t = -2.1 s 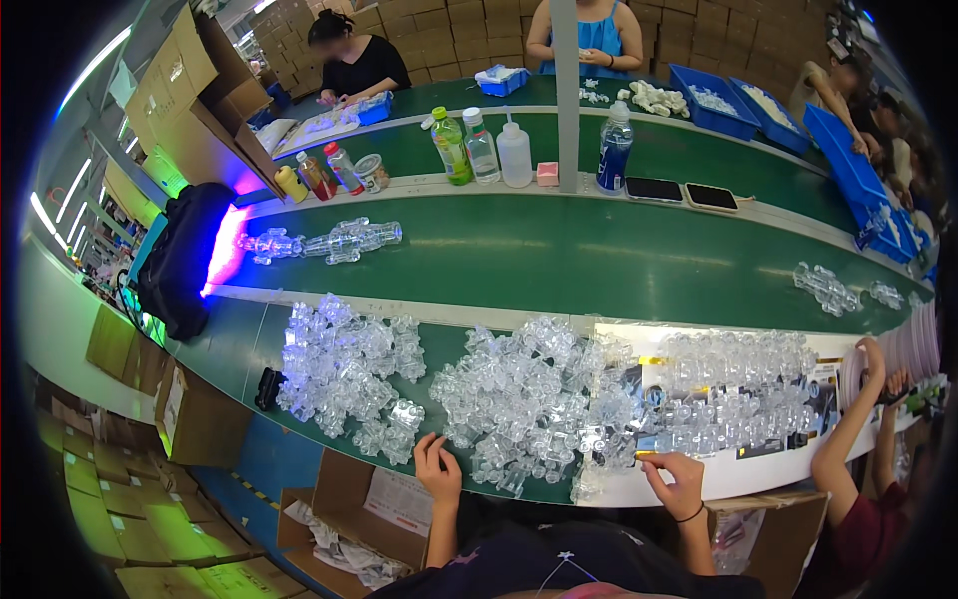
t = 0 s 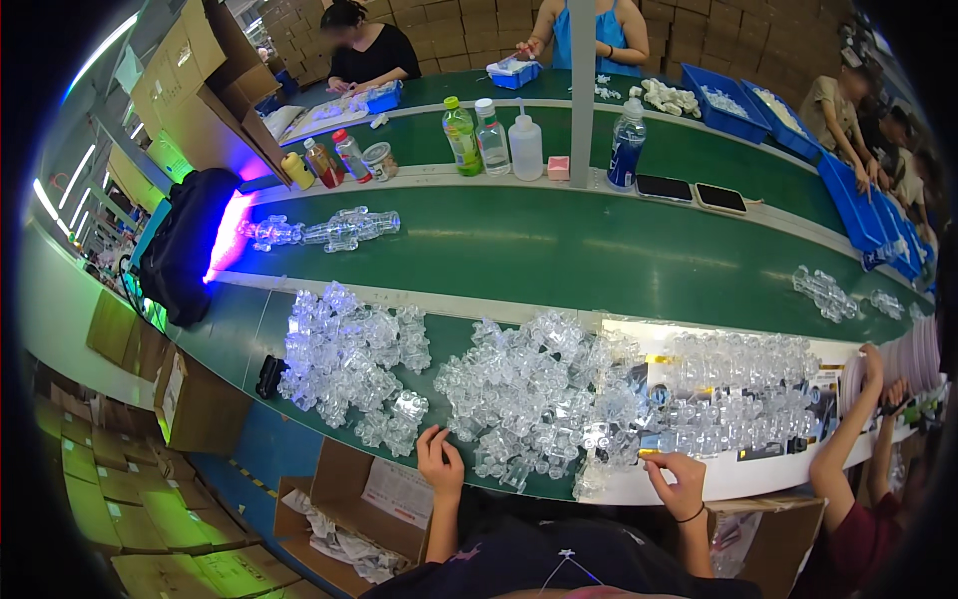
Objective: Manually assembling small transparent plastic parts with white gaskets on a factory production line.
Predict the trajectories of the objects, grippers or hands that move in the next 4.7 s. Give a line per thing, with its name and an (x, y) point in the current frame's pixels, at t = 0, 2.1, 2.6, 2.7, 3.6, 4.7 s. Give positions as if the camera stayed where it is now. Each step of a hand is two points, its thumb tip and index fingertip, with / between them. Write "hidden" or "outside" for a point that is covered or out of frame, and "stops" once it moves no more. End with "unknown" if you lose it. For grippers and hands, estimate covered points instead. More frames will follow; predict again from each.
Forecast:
large clear plastic robot figure: (826, 295) (826, 295) (826, 295) (826, 295) (826, 295) (799, 285)
left hand: (443, 443)/(444, 433) (442, 444)/(444, 434) (424, 441)/(429, 430) (431, 438)/(432, 428) (431, 437)/(431, 427) (442, 425)/(441, 416)
right hand: (650, 464)/(650, 460) (649, 466)/(650, 461) (637, 461)/(638, 455) (638, 461)/(640, 456) (649, 464)/(649, 460) (798, 312)/(808, 274)

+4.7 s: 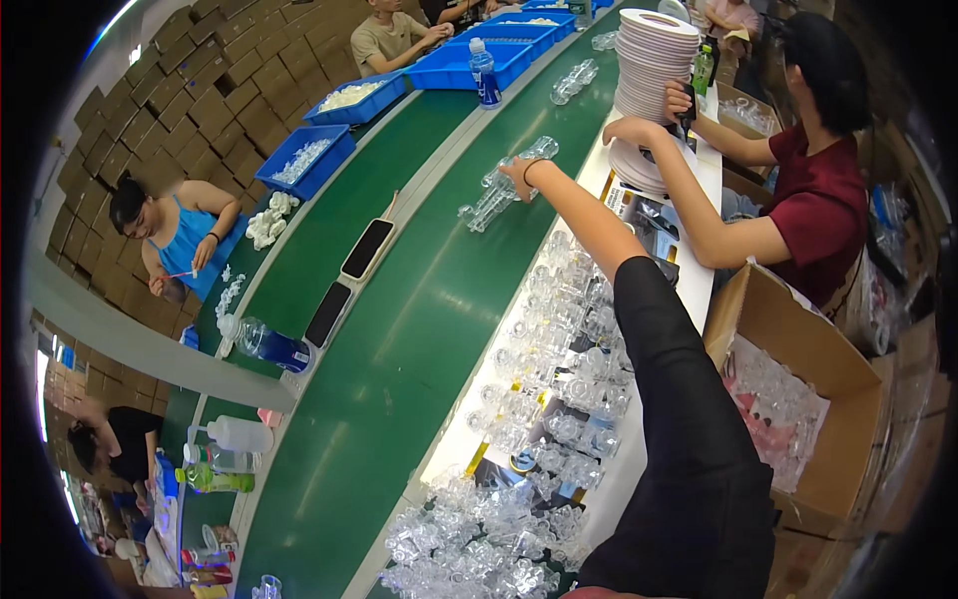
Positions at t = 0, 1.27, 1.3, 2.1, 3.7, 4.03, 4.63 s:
large clear plastic robot figure: (504, 186) (486, 216) (476, 224) (321, 440) (273, 542) stops
right hand: (531, 200)/(500, 165) (505, 220)/(475, 198) (499, 225)/(469, 203) (344, 431)/(307, 412) (648, 487)/(633, 485) (672, 444)/(670, 451) (633, 487)/(622, 480)

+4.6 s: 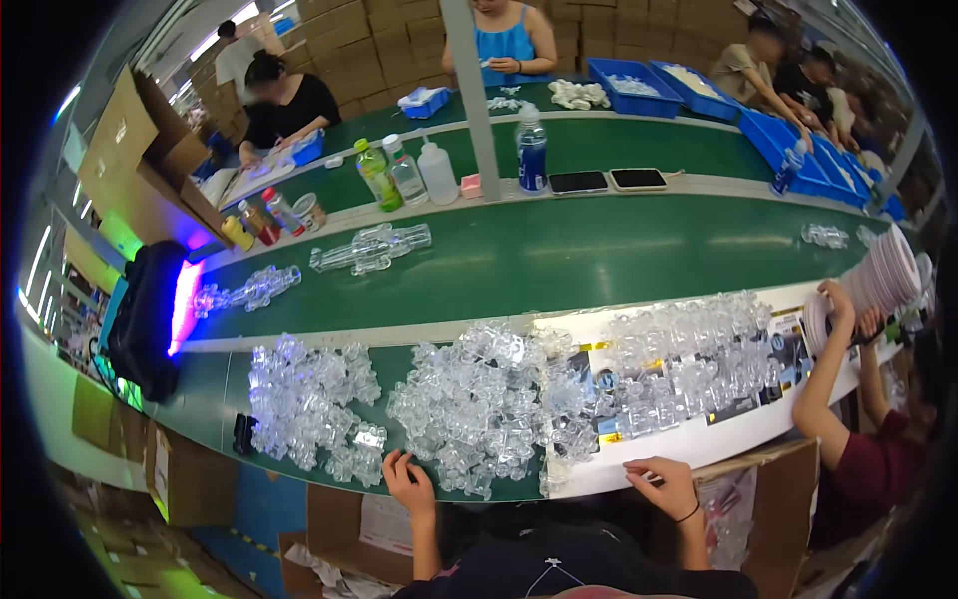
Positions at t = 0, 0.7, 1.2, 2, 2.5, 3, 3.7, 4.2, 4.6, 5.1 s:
small clear plastic part: hidden hidden hidden hidden hidden hidden hidden (625, 339) (626, 335) (582, 353)
left hand: (408, 466)/(408, 457) (395, 472)/(396, 463) (399, 470)/(399, 463) (395, 473)/(397, 464) (397, 473)/(399, 465) (394, 472)/(396, 464) (399, 471)/(401, 462) (404, 471)/(406, 462) (403, 472)/(405, 461) (387, 476)/(381, 460)
right hand: (631, 477)/(630, 466) (630, 472)/(631, 469) (623, 477)/(624, 477) (627, 475)/(629, 475) (624, 478)/(626, 478) (626, 476)/(628, 476) (625, 483)/(628, 479) (625, 362)/(638, 331) (615, 356)/(617, 328) (629, 377)/(613, 363)

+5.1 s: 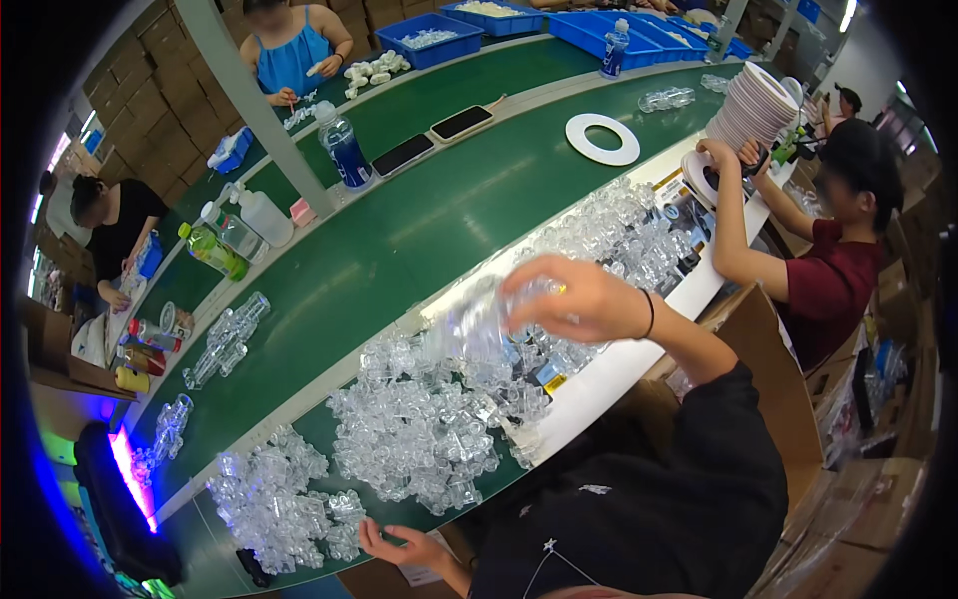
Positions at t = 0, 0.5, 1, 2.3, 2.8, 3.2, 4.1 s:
small clear plastic part: (479, 322) (453, 421) (488, 422) (583, 97) (581, 110) stops
left hand: (382, 527)/(368, 516) (439, 443)/(409, 412) (498, 449)/(494, 442) (387, 519)/(354, 520) unknown
right hand: (540, 320)/(515, 317) (513, 421)/(450, 400) (525, 357)/(473, 402) (573, 108)/(584, 78) (571, 111)/(590, 91) (567, 115)/(586, 95) (566, 119)/(583, 99)

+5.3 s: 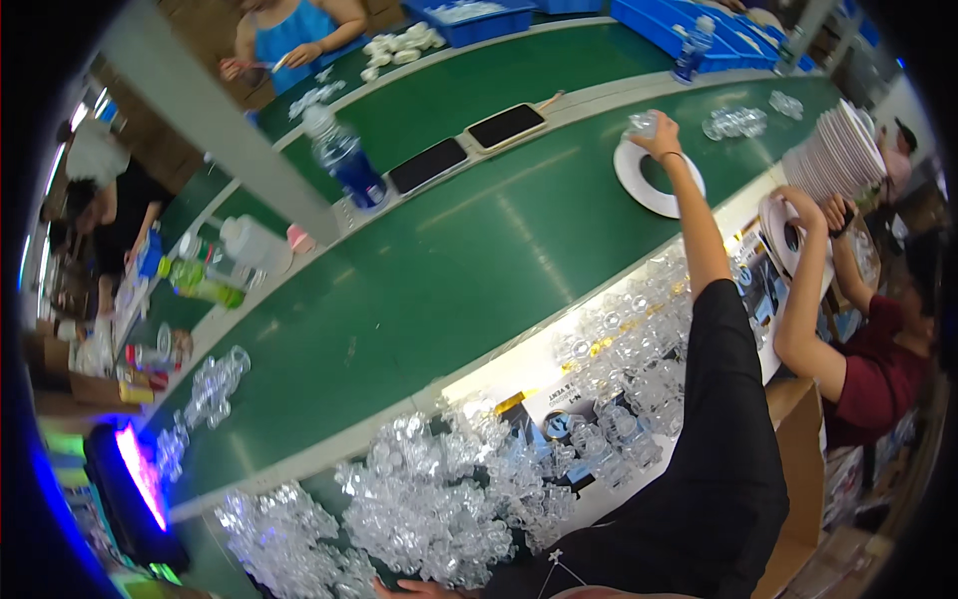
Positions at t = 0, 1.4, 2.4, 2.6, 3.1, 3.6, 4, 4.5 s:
small clear plastic part: hidden (513, 386) (548, 336) (551, 327) (620, 168) (626, 158) stops
right hand: (628, 142)/(651, 110) (502, 412)/(505, 377) (555, 345)/(543, 327) (557, 335)/(542, 314) (624, 172)/(620, 153) (628, 155)/(621, 139) (625, 155)/(618, 146) (622, 156)/(615, 144)

